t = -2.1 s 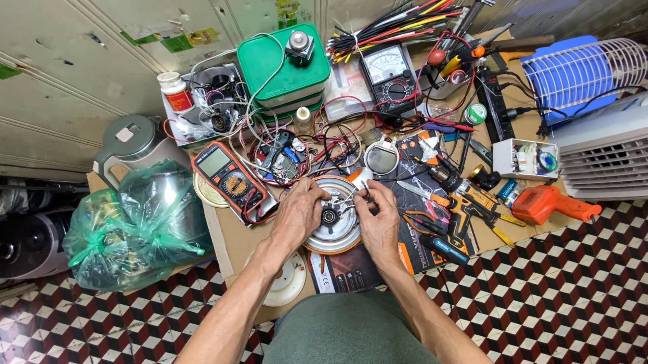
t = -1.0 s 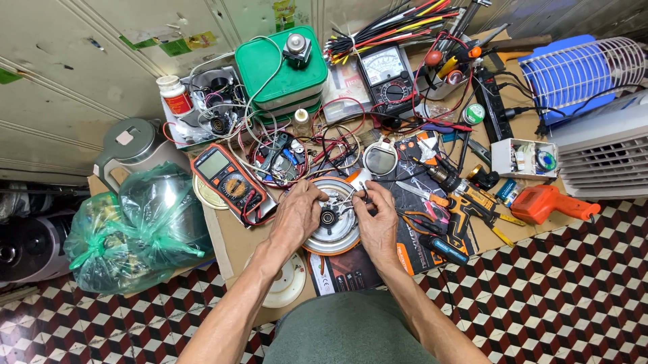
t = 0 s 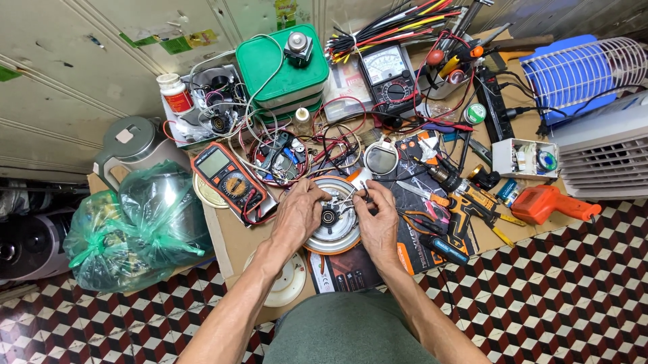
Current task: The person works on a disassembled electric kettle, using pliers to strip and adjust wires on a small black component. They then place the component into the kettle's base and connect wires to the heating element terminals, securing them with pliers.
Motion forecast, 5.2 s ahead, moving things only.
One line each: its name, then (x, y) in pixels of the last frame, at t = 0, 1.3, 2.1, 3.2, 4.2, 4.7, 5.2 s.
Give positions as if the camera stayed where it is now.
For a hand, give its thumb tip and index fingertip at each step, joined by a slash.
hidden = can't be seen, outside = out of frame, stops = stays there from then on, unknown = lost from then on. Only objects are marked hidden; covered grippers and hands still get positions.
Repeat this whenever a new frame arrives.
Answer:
upside-down electric kettle with orange rim: (329, 215) (331, 216) (329, 216) (326, 232) stops
orange-handled pliers: (419, 220) (419, 220) (419, 220) (419, 220) (419, 220) (399, 223) (394, 224)
left hand: (315, 205)/(327, 197) (319, 206)/(324, 199) (318, 212)/(329, 199) (293, 253)/(291, 252) (292, 267)/(287, 264) (323, 258)/(317, 257) (298, 234)/(294, 234)
right hand: (355, 199)/(358, 193) (356, 199)/(358, 194) (355, 198)/(357, 192) (425, 333)/(447, 320) (426, 255)/(421, 243) (395, 221)/(388, 212) (358, 220)/(358, 198)

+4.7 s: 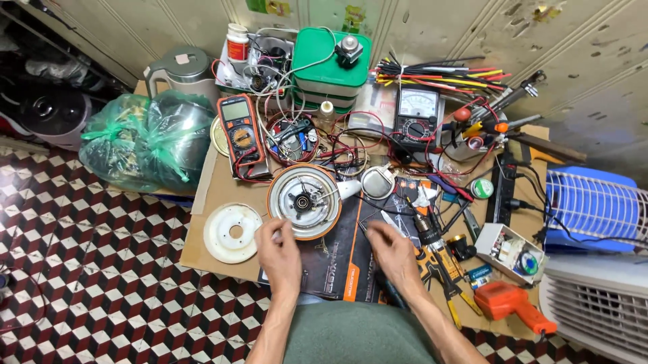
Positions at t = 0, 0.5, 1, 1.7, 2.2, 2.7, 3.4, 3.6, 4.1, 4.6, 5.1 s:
upside-down electric kettle with orange rim: (304, 202) (306, 207) (312, 209) (306, 202) (314, 211) (318, 218) (319, 210) stops
orange-handled pliers: (372, 238) (368, 238) (364, 239) (379, 237) (398, 238) (343, 276) (345, 254) (348, 250) (346, 248) (329, 256) (324, 255)
left hand: (289, 225)/(286, 222) (283, 200)/(281, 200) (313, 178)/(309, 174) (290, 212)/(289, 208) (296, 214)/(295, 211) (309, 195)/(307, 192) (313, 187)/(309, 185) stops
right hand: (368, 232)/(368, 224) (337, 213)/(349, 199) (362, 251)/(368, 242) (379, 242)/(387, 239) (413, 232)/(406, 225) (343, 274)/(336, 287) (346, 255)/(342, 268) (349, 249)/(346, 263) (349, 249)/(343, 263) (332, 252)/(325, 267) (329, 254)/(316, 265)

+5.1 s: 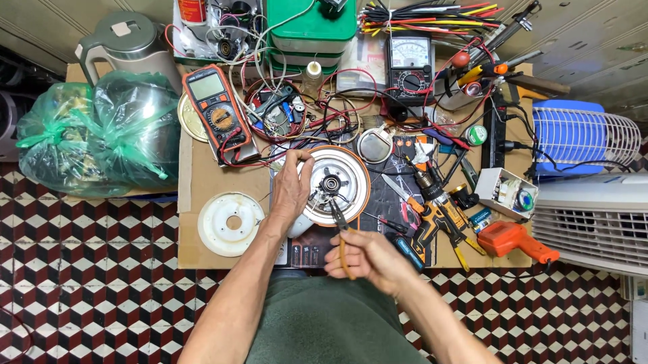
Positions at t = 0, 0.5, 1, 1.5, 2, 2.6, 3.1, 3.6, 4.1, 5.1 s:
orange-handled pliers: (342, 233) (363, 220) (332, 232) (363, 219) (361, 220) (329, 233) (358, 224) (338, 229) (378, 250) (399, 195)
left hand: (310, 161)/(305, 158) (312, 161)/(305, 158) (310, 160)/(304, 157) (310, 159)/(304, 158) (310, 160)/(303, 157) (309, 160)/(303, 156) (308, 160)/(302, 157) (307, 161)/(301, 158) (299, 170)/(292, 168) (323, 213)/(318, 207)
right hand: (345, 230)/(333, 243) (363, 219)/(363, 234) (335, 229)/(324, 241) (365, 217)/(364, 234) (362, 219)/(361, 235) (331, 229)/(320, 243) (360, 220)/(356, 238) (338, 230)/(332, 248) (374, 236)/(367, 249) (348, 215)/(382, 187)

